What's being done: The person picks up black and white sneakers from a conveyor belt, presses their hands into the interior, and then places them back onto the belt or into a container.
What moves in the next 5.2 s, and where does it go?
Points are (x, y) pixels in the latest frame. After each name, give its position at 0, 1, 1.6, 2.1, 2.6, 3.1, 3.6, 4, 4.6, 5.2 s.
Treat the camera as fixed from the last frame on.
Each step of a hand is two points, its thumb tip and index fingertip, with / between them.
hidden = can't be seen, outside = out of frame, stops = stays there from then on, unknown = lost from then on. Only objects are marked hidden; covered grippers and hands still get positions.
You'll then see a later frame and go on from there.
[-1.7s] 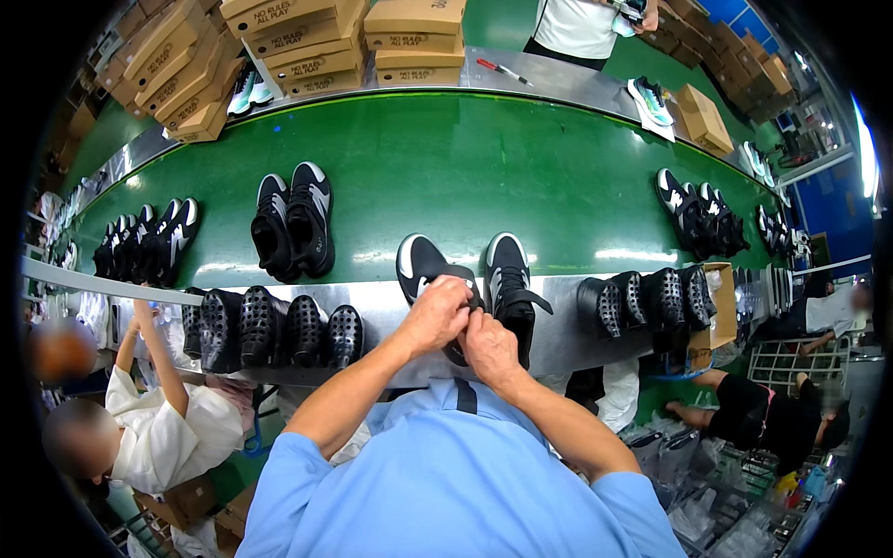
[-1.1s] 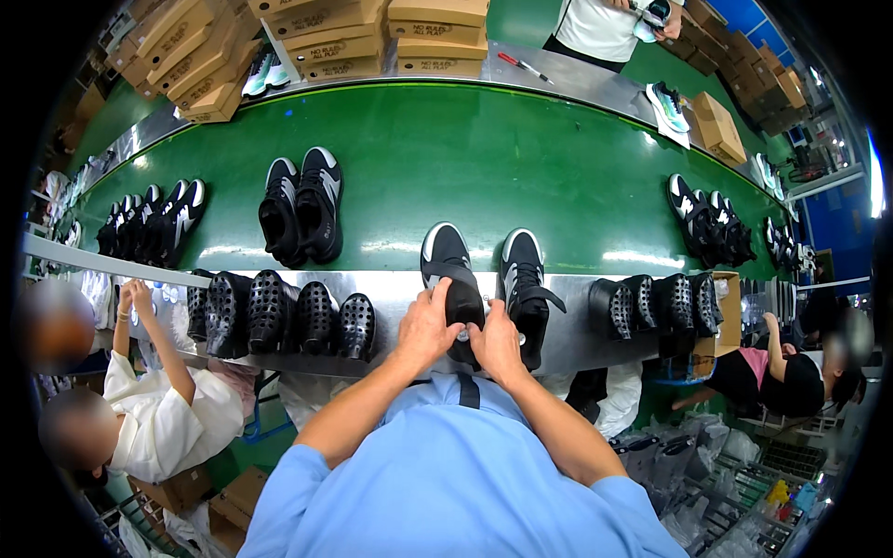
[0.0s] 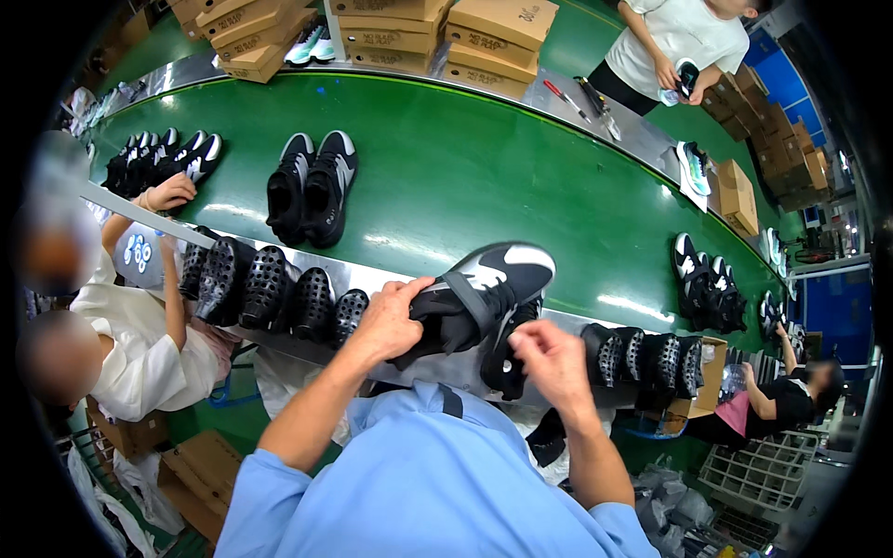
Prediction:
black and white sneaker: (474, 297) (479, 385) (447, 352) (435, 300) (436, 300) stops
black and white sneaker: (508, 349) (508, 349) (508, 349) (508, 349) (508, 349) (562, 323) (557, 324) (557, 328) (537, 324) (539, 320)
left hand: (411, 324)/(428, 282) (412, 347)/(467, 329) (404, 362)/(418, 315) (423, 345)/(409, 326) (426, 338)/(419, 312) (497, 363)/(490, 356) (496, 348)/(475, 344) (486, 338)/(473, 349) (481, 334)/(474, 346) (483, 342)/(489, 334)
right hand: (509, 341)/(515, 335) (469, 353)/(478, 362) (493, 318)/(501, 316) (450, 338)/(455, 327) (542, 365)/(550, 365) (490, 356)/(496, 363) (473, 356)/(473, 359) (526, 331)/(521, 338) (501, 346)/(499, 353) (491, 359)/(501, 359)

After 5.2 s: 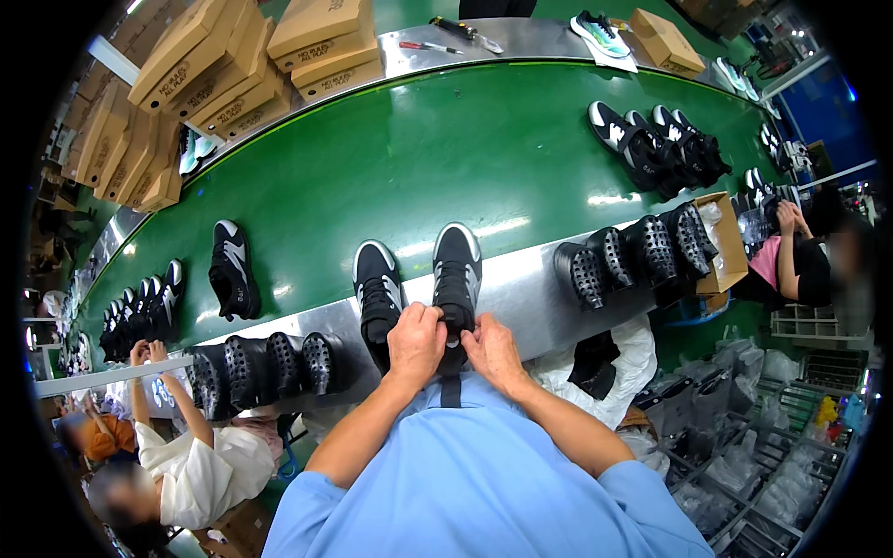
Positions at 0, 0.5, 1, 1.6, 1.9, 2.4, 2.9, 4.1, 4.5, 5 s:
black and white sneaker: (378, 297) (380, 304) (378, 301) (379, 299) (356, 276) (285, 241) (261, 264) stops
black and white sneaker: (456, 286) (434, 295) (418, 296) (421, 294) (404, 276) (327, 236) (298, 248) stops
black and white sneaker: (619, 142) (619, 142) (619, 142) (619, 142) (619, 142) (619, 142) (602, 141) (388, 283) (383, 297) (383, 297)
black and white sneaker: (650, 146) (650, 146) (650, 146) (650, 146) (650, 146) (650, 146) (635, 138) (429, 262) (428, 287) (442, 323)
left hand: (440, 324)/(440, 314) (404, 385)/(397, 361) (422, 376)/(426, 348) (422, 376)/(425, 355) (404, 325)/(397, 306) (314, 309)/(309, 274) (402, 354)/(400, 340) (428, 318)/(395, 286) (446, 331)/(441, 318) (437, 288)/(431, 295)
right hand: (464, 334)/(477, 328) (450, 331)/(461, 328) (438, 331)/(447, 324) (428, 336)/(428, 323) (470, 330)/(475, 316) (520, 296)/(531, 285) (640, 180)/(637, 165) (440, 358)/(446, 339) (464, 325)/(473, 309) (451, 304)/(473, 303)

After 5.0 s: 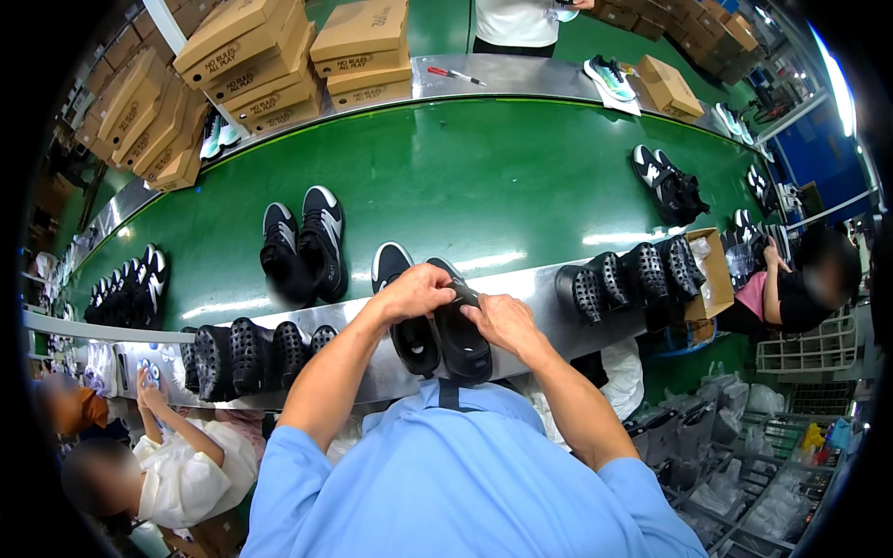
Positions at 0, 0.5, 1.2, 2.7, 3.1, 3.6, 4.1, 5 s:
black and white sneaker: (403, 314) (403, 314) (403, 314) (403, 314) (400, 304) (424, 296) stops
black and white sneaker: (459, 324) (466, 299) (470, 300) (473, 287) stops
black perforated shoe insert: hidden hidden hidden hidden hidden hidden (161, 377) (437, 372)
left hand: (453, 294)/(446, 300) (465, 306)/(459, 301) (459, 330)/(460, 319) (466, 330)/(447, 290) (420, 354)/(394, 319) (224, 386)/(223, 384) (182, 396)/(168, 401) (420, 327)/(417, 317)
right hand: (465, 310)/(484, 313) (486, 318)/(499, 311) (685, 284)/(701, 286) (494, 320)/(503, 312) (488, 316)/(501, 310) (510, 324)/(520, 325) (471, 322)/(480, 325) (440, 395)/(473, 363)

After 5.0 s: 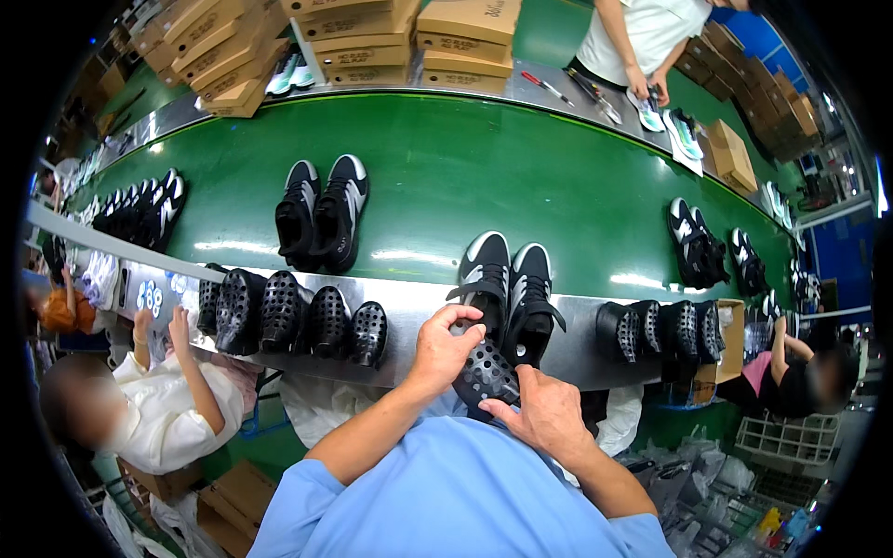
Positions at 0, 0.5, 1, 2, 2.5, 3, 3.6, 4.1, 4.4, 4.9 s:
black and white sneaker: (483, 286) (484, 283) (470, 289) (471, 295) (482, 291) (505, 354) (498, 378) (480, 327) (457, 298) (458, 305)
black perforated shoe insert: (487, 377) (508, 369) hidden hidden hidden hidden hidden hidden hidden hidden
left hand: (479, 329)/(476, 318) (484, 325)/(487, 311) (475, 308)/(473, 298) (479, 341)/(482, 329) (446, 334)/(439, 303) (432, 343)/(472, 306) (434, 345)/(480, 322) (430, 354)/(440, 309) (454, 351)/(437, 329) (446, 353)/(427, 329)
right hand: (488, 401)/(526, 376) (520, 384)/(544, 377) (473, 340)/(488, 333) (476, 341)/(493, 340) (479, 337)/(488, 344) (514, 336)/(518, 339) (487, 340)/(494, 345) (507, 315)/(515, 311) (462, 345)/(473, 327) (487, 340)/(497, 338)

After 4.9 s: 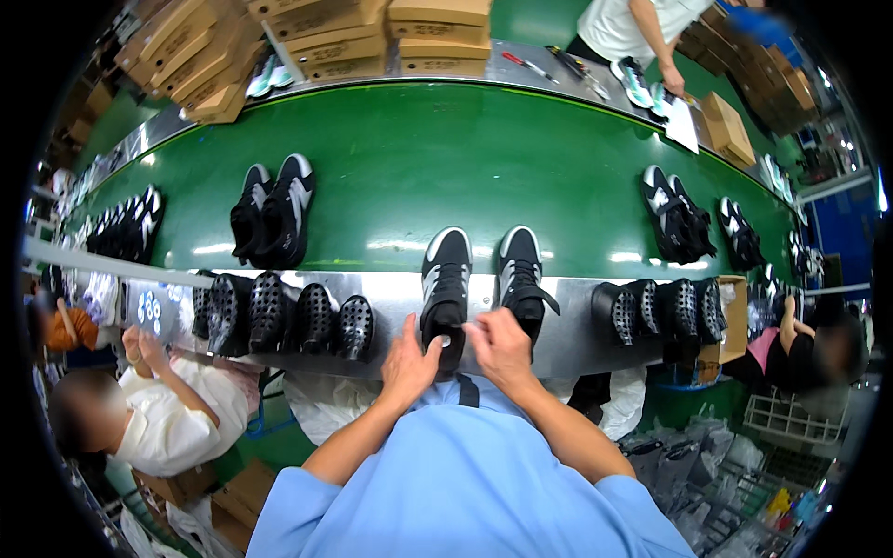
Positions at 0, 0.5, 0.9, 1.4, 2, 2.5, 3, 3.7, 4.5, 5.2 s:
black and white sneaker: (445, 293) (444, 289) (444, 289) (444, 289) (444, 289) (444, 289) (444, 289) (452, 285) (369, 189) (361, 195)
black and white sneaker: (520, 286) (532, 289) (533, 290) (519, 296) (511, 296) (510, 301) (508, 306) (495, 300) (412, 199) (405, 198)
black and white sneaker: (664, 212) (664, 212) (664, 212) (664, 212) (664, 212) (664, 212) (664, 212) (664, 212) (644, 202) (594, 191)
black and white sneaker: (692, 216) (692, 216) (692, 216) (692, 216) (692, 216) (692, 216) (692, 216) (692, 216) (676, 204) (627, 195)
left hand: (435, 343)/(415, 320) (506, 330)/(487, 328) (497, 319)/(478, 325) (485, 321)/(483, 329) (493, 335)/(489, 334) (485, 334)/(472, 324) (437, 367)/(435, 355) (464, 364)/(470, 347) (392, 260)/(388, 236) (435, 299)/(433, 285)
right hand: (474, 328)/(484, 326) (485, 335)/(487, 337) (494, 334)/(493, 341) (519, 319)/(516, 328) (513, 329)/(514, 337) (521, 338)/(525, 331) (526, 348)/(540, 336) (507, 346)/(510, 341) (668, 239)/(680, 245) (622, 220)/(629, 220)

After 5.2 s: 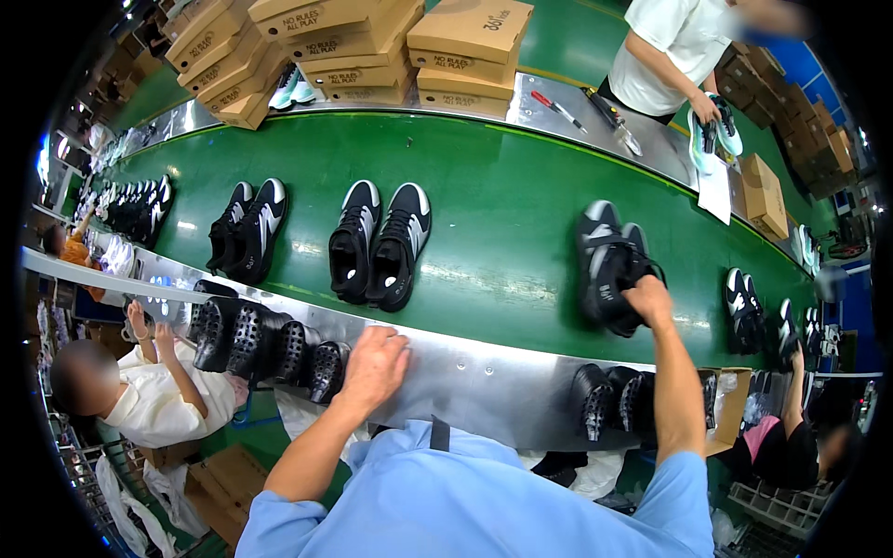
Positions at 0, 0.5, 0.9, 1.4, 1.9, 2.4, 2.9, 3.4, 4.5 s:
black and white sneaker: (603, 259) (429, 350) (431, 334) stops
black and white sneaker: (635, 272) (455, 376) (470, 373) (484, 380) (519, 404) (524, 394) (512, 389) (487, 394) (493, 375)
black perforated shoe insert: (703, 403) (703, 403) (703, 403) (703, 403) (703, 403) (699, 401) (714, 400) (489, 415) hidden
left hand: (404, 357)/(405, 343) (414, 385)/(396, 344) (467, 394)/(468, 387) (465, 383)/(468, 378) (466, 377)/(474, 370) (458, 384)/(469, 376) (465, 385)/(473, 377) (490, 382)/(491, 374) (433, 406)/(424, 369)
right hand: (626, 295)/(634, 295) (469, 411)/(475, 408) (478, 394)/(498, 383) (479, 385)/(489, 384) (504, 397)/(515, 391) (700, 419)/(714, 424) (703, 428)/(705, 434) (498, 432)/(513, 443) (503, 391)/(516, 387)

